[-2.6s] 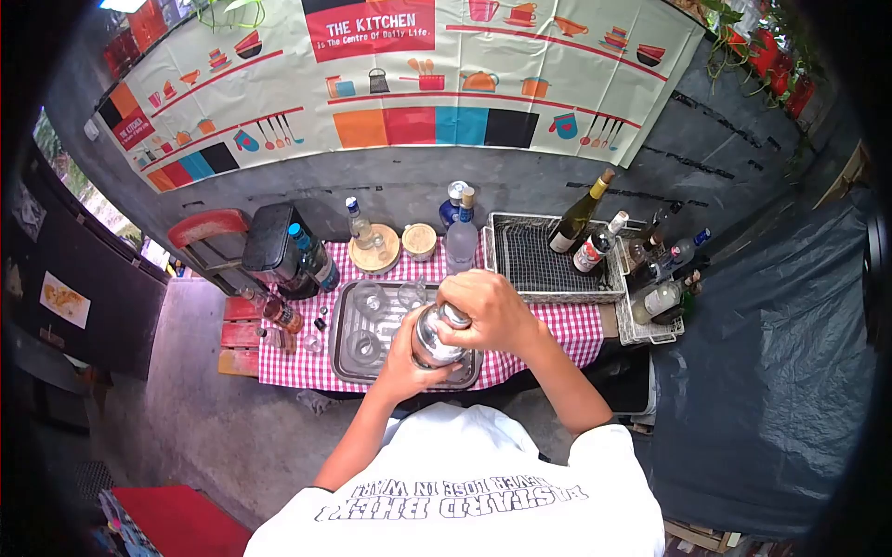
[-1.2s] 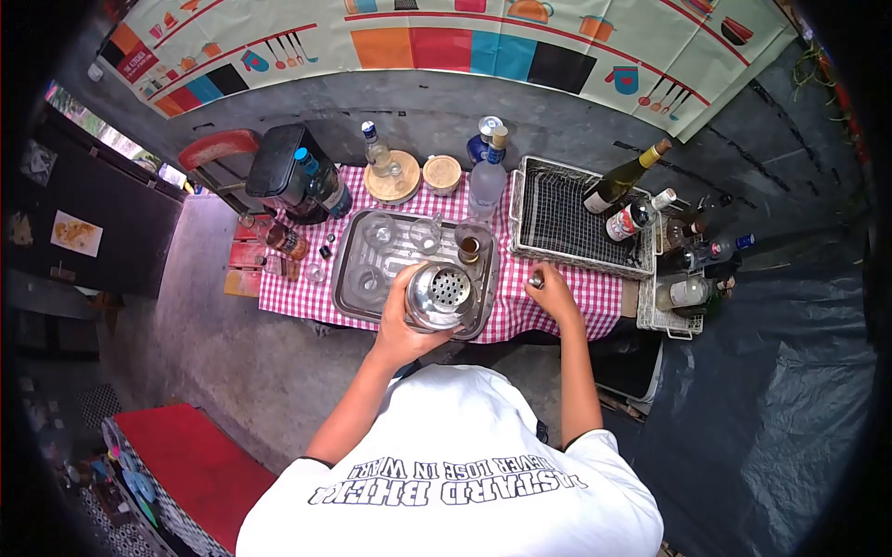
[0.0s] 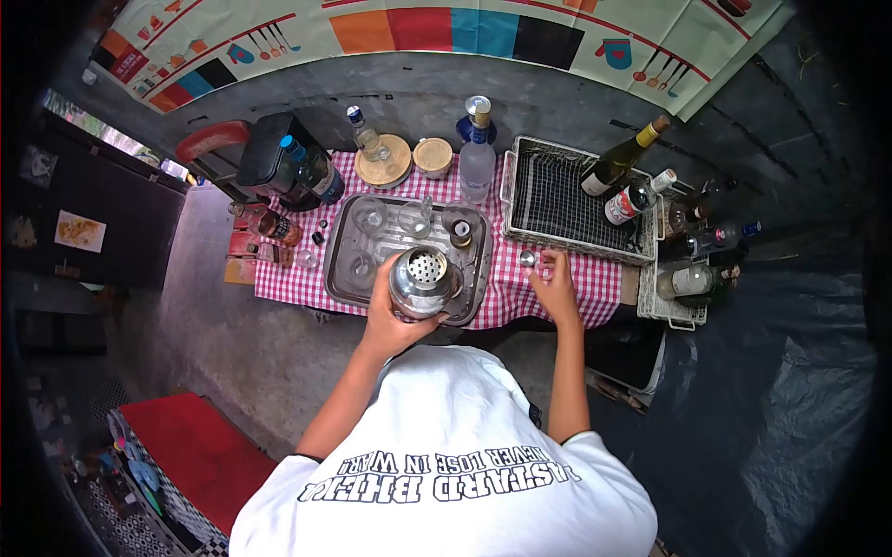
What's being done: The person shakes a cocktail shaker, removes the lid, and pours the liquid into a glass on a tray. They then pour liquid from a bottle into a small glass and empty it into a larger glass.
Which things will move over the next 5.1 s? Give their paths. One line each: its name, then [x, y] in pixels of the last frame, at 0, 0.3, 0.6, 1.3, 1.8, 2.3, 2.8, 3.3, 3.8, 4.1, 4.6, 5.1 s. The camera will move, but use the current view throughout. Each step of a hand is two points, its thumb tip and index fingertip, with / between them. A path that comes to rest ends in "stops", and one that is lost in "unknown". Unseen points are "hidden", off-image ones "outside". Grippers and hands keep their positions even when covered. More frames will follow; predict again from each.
steel cocktail shaker cup: [418, 294] [453, 299] [468, 301] [441, 300] [457, 310] [475, 318] [474, 323] stops
domed steel shaker strainer lid: [424, 273] [465, 277] [482, 277] [447, 277] [453, 293] [458, 294] [456, 293] stops
left hand: [443, 316]/[408, 255] [475, 328]/[447, 261] [488, 329]/[463, 264] [371, 303]/[390, 257] [333, 273]/[330, 256] [340, 278]/[336, 256] [344, 287]/[339, 258] [343, 288]/[339, 259] [341, 288]/[339, 259] [341, 288]/[340, 259] [342, 289]/[341, 260] [348, 290]/[344, 267]
right hand: [527, 274]/[543, 256] [481, 328]/[516, 279] [457, 329]/[493, 271] [424, 307]/[457, 263] [442, 318]/[455, 271] [450, 320]/[459, 270] [450, 317]/[456, 268] [451, 314]/[454, 265] stops

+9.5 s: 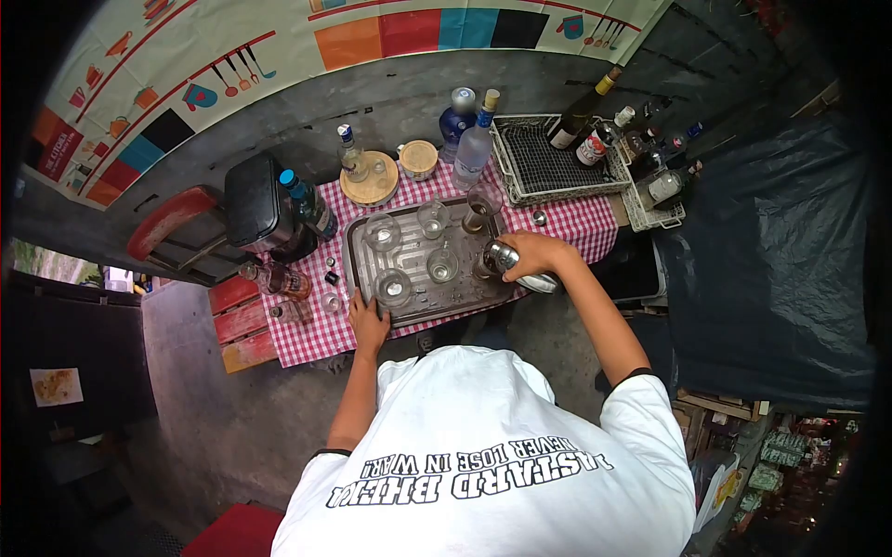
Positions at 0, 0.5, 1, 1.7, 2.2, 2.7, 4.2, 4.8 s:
right hand: [507, 280]/[498, 242] [507, 278]/[499, 242] [509, 280]/[499, 238] [511, 278]/[499, 242] [511, 278]/[500, 242] [511, 278]/[501, 245] [505, 280]/[506, 253] [503, 280]/[509, 260]

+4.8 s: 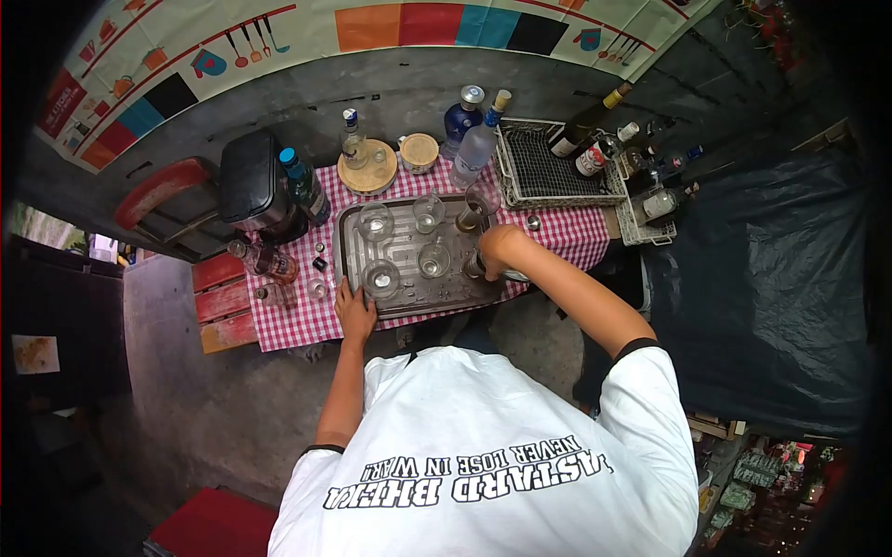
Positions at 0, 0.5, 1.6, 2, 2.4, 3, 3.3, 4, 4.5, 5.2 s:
steel cocktail shaker cup: [516, 274] [513, 272] [517, 263] [549, 266] [557, 271] [545, 283] [541, 295] [579, 270] [569, 271] [451, 307]
domed steel shaker strainer lid: [482, 260] [482, 260] [485, 259] [522, 236] [563, 240] [540, 259] [532, 275] [579, 251] [580, 255] [464, 288]
small steel shaker cap: [534, 223] [534, 223] [534, 223] [534, 223] [534, 223] [534, 223] [534, 223] [561, 231] [603, 239] hidden
right hand: [494, 280]/[502, 261] [495, 282]/[500, 262] [498, 282]/[506, 256] [520, 257]/[521, 221] [554, 268]/[565, 226] [570, 254]/[550, 221] [536, 229]/[541, 212] [560, 236]/[558, 227] [607, 247]/[592, 232] [470, 290]/[453, 246]

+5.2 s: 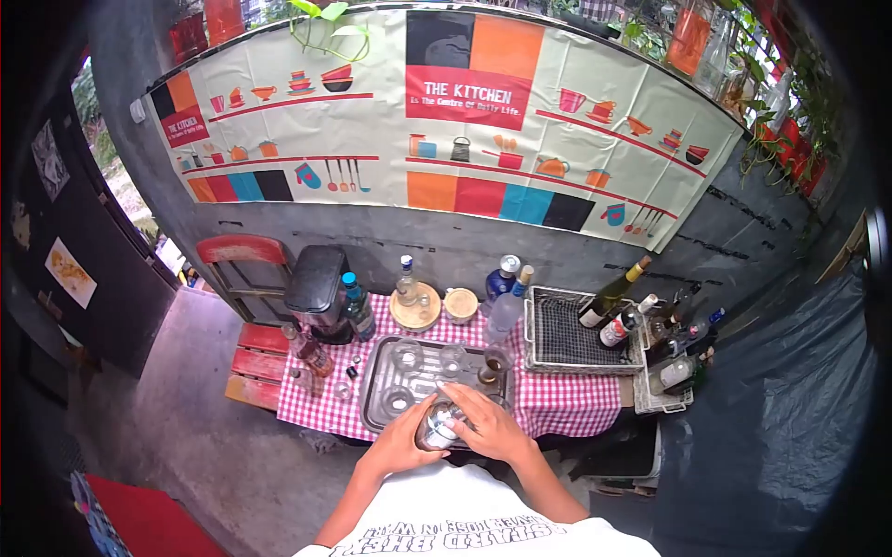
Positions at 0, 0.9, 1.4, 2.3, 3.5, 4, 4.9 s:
steel cocktail shaker cup: [435, 433] [462, 430] [555, 414] [606, 400] [599, 399] [571, 395] [572, 392]
domed steel shaker strainer lid: [447, 421] [479, 411] [573, 397] [623, 385] [615, 381] [589, 373] [597, 366]
small steel shaker cap: hidden hidden hidden [631, 377] [622, 371] [596, 364] [609, 352]
left hand: [447, 455]/[432, 395] [470, 454]/[464, 375] [557, 442]/[566, 373] [620, 414]/[595, 385] [613, 410]/[593, 384] [586, 413]/[569, 381] [575, 415]/[576, 382]
right hand: [450, 422]/[445, 386] [481, 403]/[482, 391] [585, 378]/[572, 378] [624, 389]/[617, 374] [613, 380]/[608, 371] [590, 371]/[583, 365] [614, 352]/[594, 351]

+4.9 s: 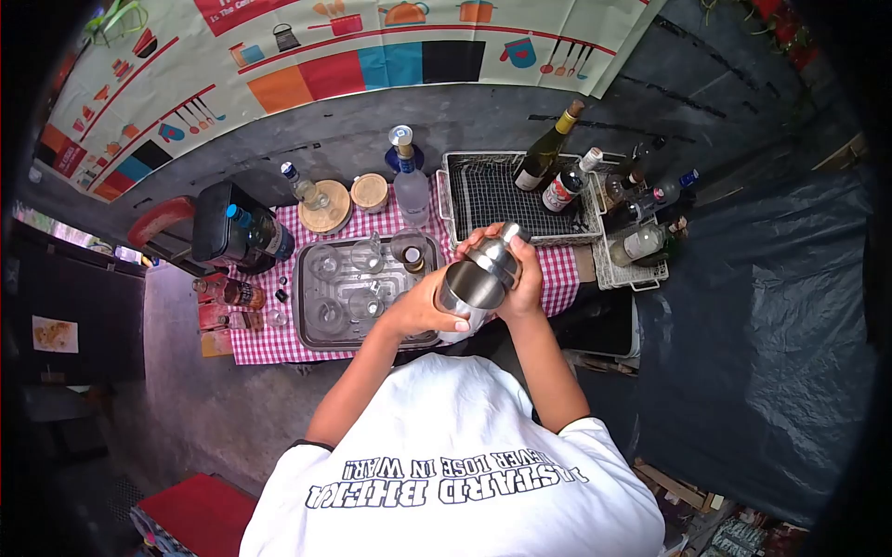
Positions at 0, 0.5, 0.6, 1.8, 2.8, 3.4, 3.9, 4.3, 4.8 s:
steel cocktail shaker cup: [468, 292] [472, 298] [471, 299] [482, 295] [256, 299] [292, 294] stops
domed steel shaker strainer lid: [495, 258] [512, 264] stops
small steel shaker cap: [511, 235] [519, 253] [515, 253] [508, 259] stops
left hand: [468, 327]/[478, 276] [486, 332]/[466, 264] [488, 330]/[464, 267] [501, 325]/[475, 273] [266, 332]/[243, 296] [259, 352]/[249, 338] [247, 342]/[240, 331] [233, 336]/[228, 326] [219, 315]/[216, 303]
right hand: [519, 236]/[490, 237] [512, 255]/[518, 249] [510, 259]/[516, 249] [505, 296]/[502, 282] [264, 319]/[251, 278] [300, 311]/[292, 277] [303, 309]/[294, 274] [270, 329]/[254, 302] [275, 331]/[264, 312]

